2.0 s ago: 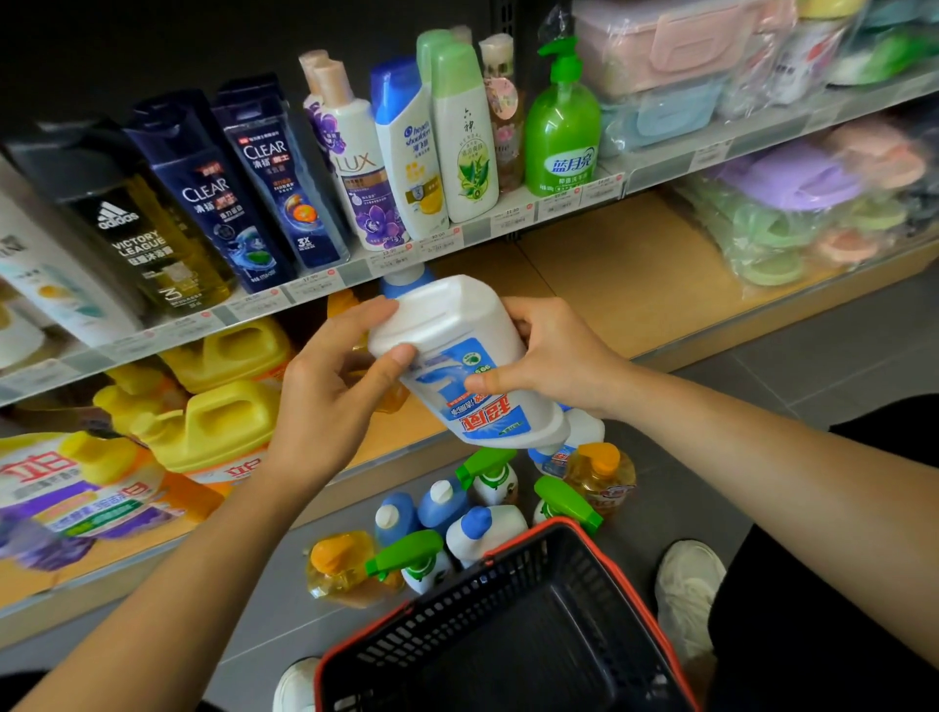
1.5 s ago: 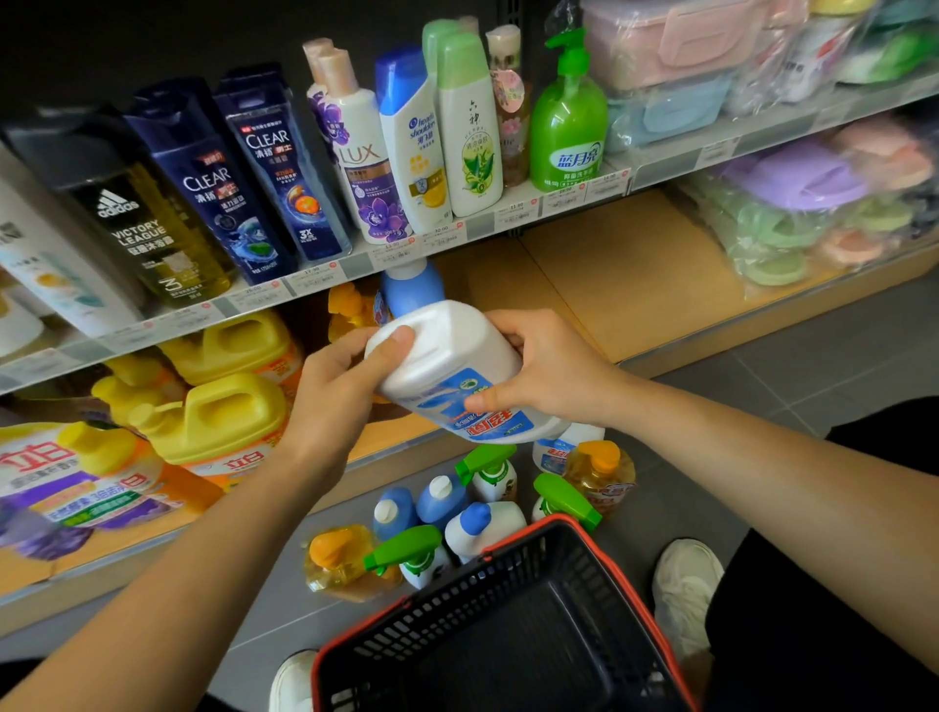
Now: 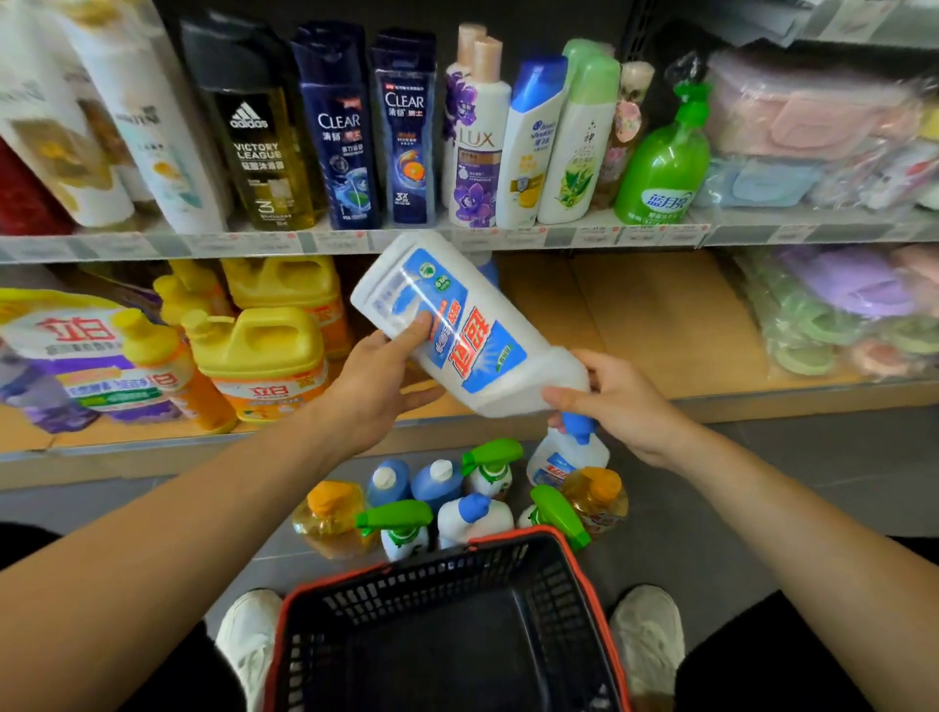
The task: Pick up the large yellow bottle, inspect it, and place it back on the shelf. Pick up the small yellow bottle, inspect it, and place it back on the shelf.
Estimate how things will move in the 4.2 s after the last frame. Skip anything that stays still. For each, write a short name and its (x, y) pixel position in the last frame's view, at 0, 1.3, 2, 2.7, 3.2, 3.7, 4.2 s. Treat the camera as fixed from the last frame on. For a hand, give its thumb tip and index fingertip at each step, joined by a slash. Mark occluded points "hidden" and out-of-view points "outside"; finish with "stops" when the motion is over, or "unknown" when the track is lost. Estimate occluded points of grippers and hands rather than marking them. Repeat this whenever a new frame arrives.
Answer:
white cleaner bottle with blue cap: (462, 332) (575, 334) (592, 314) (594, 311) (594, 310) (597, 305) (595, 296)
white spray bottle with green trigger: (490, 471) (490, 471) (491, 458) (547, 326) (535, 318) (546, 306) (536, 296)
left hand: (432, 319)/(439, 326) (471, 436)/(472, 429) (492, 445)/(484, 434) (533, 309)/(531, 304) (554, 357)/(504, 341) (546, 368)/(537, 347) (556, 379)/(535, 327)
right hand: (542, 395)/(539, 366) (567, 288)/(585, 271) (605, 315)/(624, 271) (605, 312)/(632, 278) (606, 325)/(626, 326) (603, 339)/(610, 332) (574, 353)/(590, 314)

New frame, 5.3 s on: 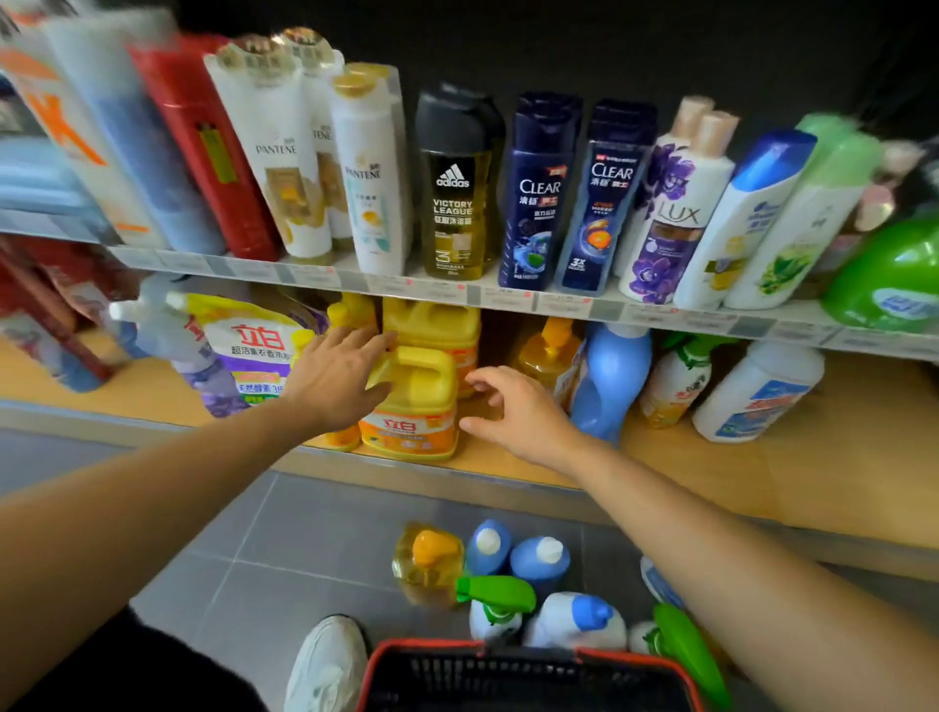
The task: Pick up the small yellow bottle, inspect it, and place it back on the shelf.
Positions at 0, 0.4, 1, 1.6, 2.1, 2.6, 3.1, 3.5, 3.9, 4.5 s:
large yellow detergent jug: (411, 404) (411, 412) (529, 442) (601, 554) (658, 550) (634, 562) (637, 531) (633, 486) (622, 462) (599, 483)
left hand: (393, 383)/(390, 330) (369, 389)/(379, 349) (482, 378)/(496, 356) (600, 481)/(602, 425) (643, 466)/(636, 463) (646, 466)/(619, 502) (609, 454)/(624, 401) (598, 509)/(596, 437) (611, 533)/(584, 425) (603, 541)/(588, 427)
right hand: (457, 423)/(462, 382) (402, 384)/(404, 366) (520, 397)/(547, 398) (633, 486)/(663, 489) (666, 497)/(686, 484) (644, 514)/(673, 511) (692, 468)/(678, 450) (751, 423)/(725, 408) (735, 430)/(722, 373) (725, 488)/(714, 450)

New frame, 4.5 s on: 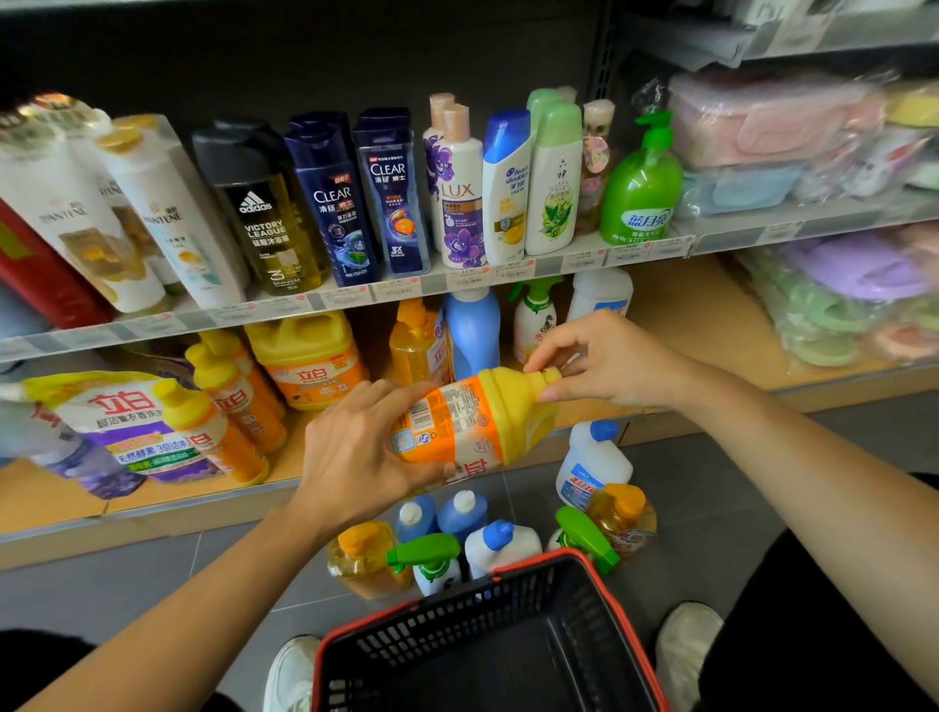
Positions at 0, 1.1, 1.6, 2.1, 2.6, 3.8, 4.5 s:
large yellow detergent jug: (462, 426) (457, 426) (429, 385) (439, 426) (413, 410) (449, 423) (380, 422)
left hand: (455, 465)/(430, 382) (470, 465)/(449, 380) (376, 433)/(369, 340) (421, 464)/(407, 362) (426, 459)/(392, 355) (468, 467)/(432, 365) (401, 400)/(356, 338)
right hand: (539, 394)/(527, 369) (483, 467)/(462, 382) (486, 421)/(478, 352) (483, 458)/(474, 375) (460, 441)/(450, 365) (476, 365)/(471, 360) (495, 343)/(503, 363)

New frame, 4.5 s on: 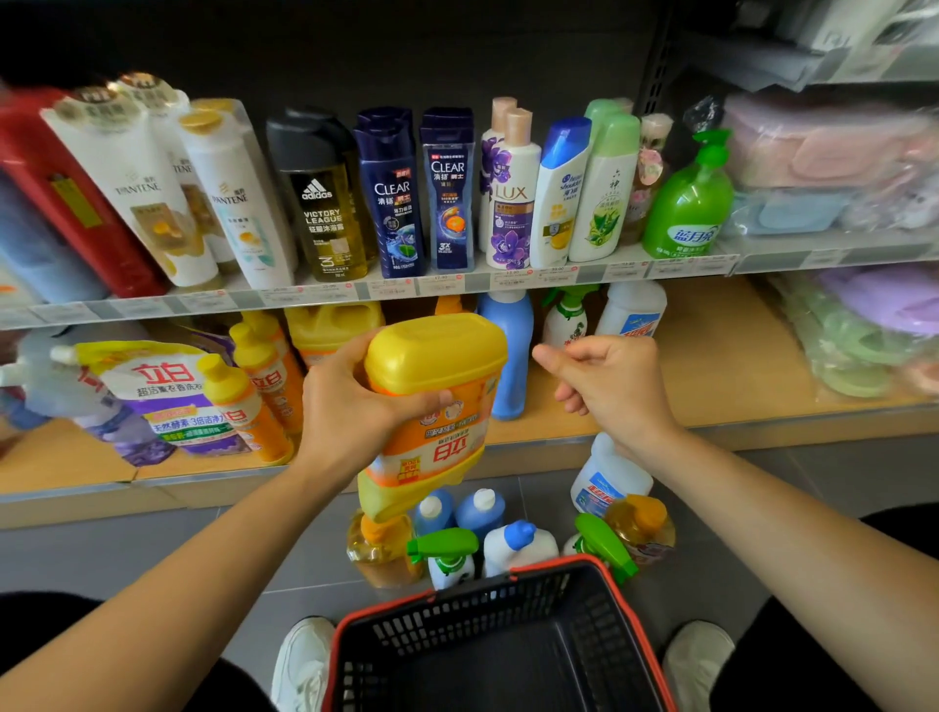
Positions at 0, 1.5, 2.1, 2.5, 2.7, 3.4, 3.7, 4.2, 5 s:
large yellow detergent jug: (430, 411) (400, 407) (371, 483) (391, 494) stops
large yellow detergent jug: (332, 329) (332, 329) (332, 329) (332, 329) (332, 329) (319, 375) (323, 382) (362, 404) (438, 463)
amber bottle with orange pump: (384, 548) (384, 548) (376, 562) (347, 571) stops
left hand: (451, 392)/(408, 328) (378, 491)/(383, 478) (377, 566)/(363, 546) (346, 541)/(330, 532) (350, 538)/(342, 525) (346, 539)/(339, 534) (331, 506)/(323, 510) (297, 384)/(258, 358) (436, 402)/(425, 371)
right hand: (541, 345)/(548, 365) (451, 381)/(442, 376) (375, 466)/(373, 454) (392, 473)/(392, 453) (366, 403)/(382, 361) (308, 375)/(324, 352) (310, 371)/(324, 365) (347, 357)/(365, 360) (461, 421)/(486, 418)

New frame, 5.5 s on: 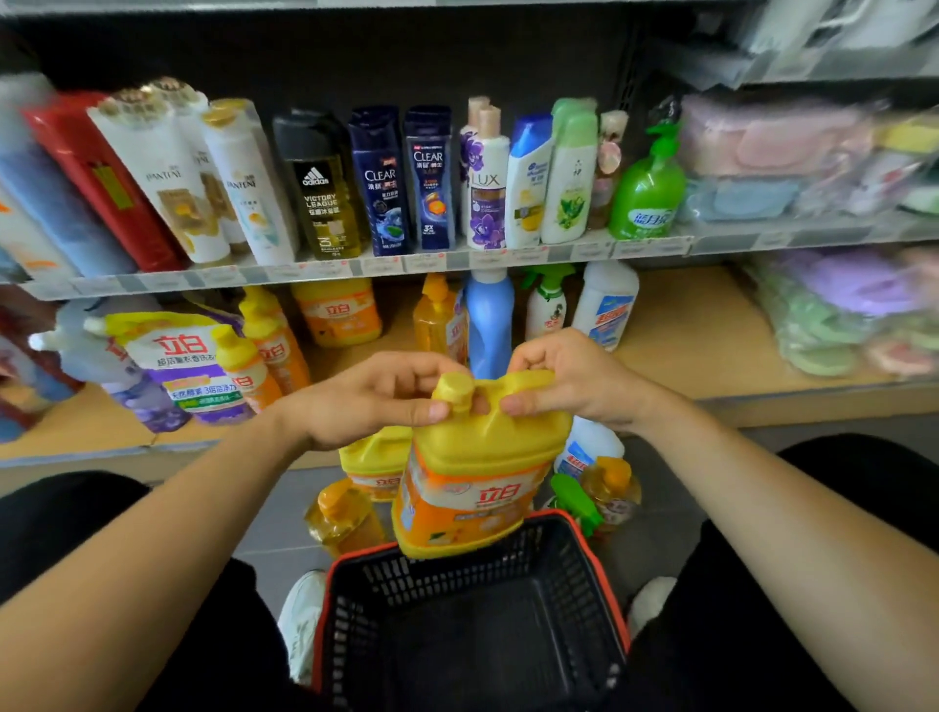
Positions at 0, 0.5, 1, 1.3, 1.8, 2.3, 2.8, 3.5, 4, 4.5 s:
large yellow detergent jug: (477, 462) (488, 425) (479, 434) (484, 376) (460, 318) (441, 339) (445, 405) (474, 404) (470, 394) (459, 399)
left hand: (452, 413)/(477, 397) (464, 388)/(465, 351) (444, 384)/(454, 347) (420, 383)/(420, 359) (417, 359)/(421, 348) (401, 338)/(372, 308) (455, 422)/(428, 344) (478, 408)/(489, 352) (447, 385)/(440, 352) (433, 359)/(413, 366)
right hand: (494, 403)/(509, 396) (477, 392)/(509, 385) (480, 376)/(505, 379) (520, 324)/(533, 325) (561, 282)/(573, 305) (528, 325)/(530, 319) (469, 428)/(463, 350) (463, 432)/(461, 356) (466, 413)/(474, 341) (465, 424)/(467, 346)

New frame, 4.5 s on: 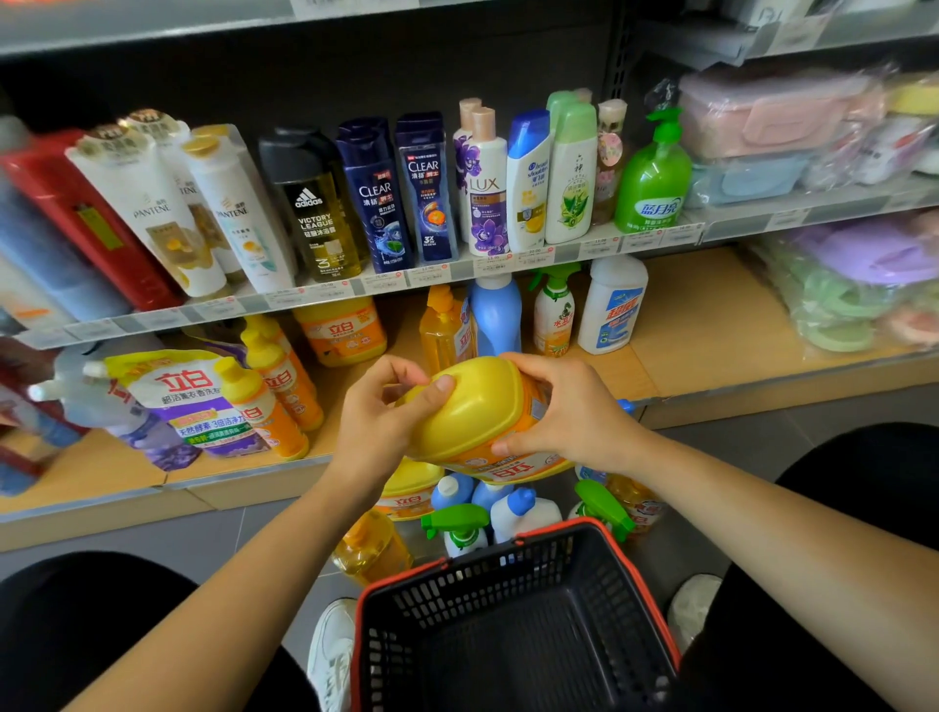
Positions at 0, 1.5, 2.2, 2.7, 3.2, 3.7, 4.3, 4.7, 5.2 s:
large yellow detergent jug: (481, 420) (470, 374) (349, 393) (284, 500) (320, 520) (331, 508) (332, 509) (333, 508) (326, 514)
large yellow detergent jug: (342, 330) (342, 330) (342, 330) (342, 330) (342, 330) (334, 327) (323, 342) (331, 379) (342, 387)
left hand: (450, 380)/(429, 389) (414, 427)/(423, 448) (356, 391)/(321, 380) (298, 459)/(270, 461) (327, 474)/(315, 478) (331, 462)/(322, 462) stops
right hand: (490, 446)/(484, 363) (504, 337)/(514, 302) (438, 418)/(438, 390) (413, 441)/(412, 420) (353, 375)/(380, 336) (360, 361)/(379, 340) (330, 374)/(349, 345) (358, 393)/(365, 344) (347, 359)/(351, 354)

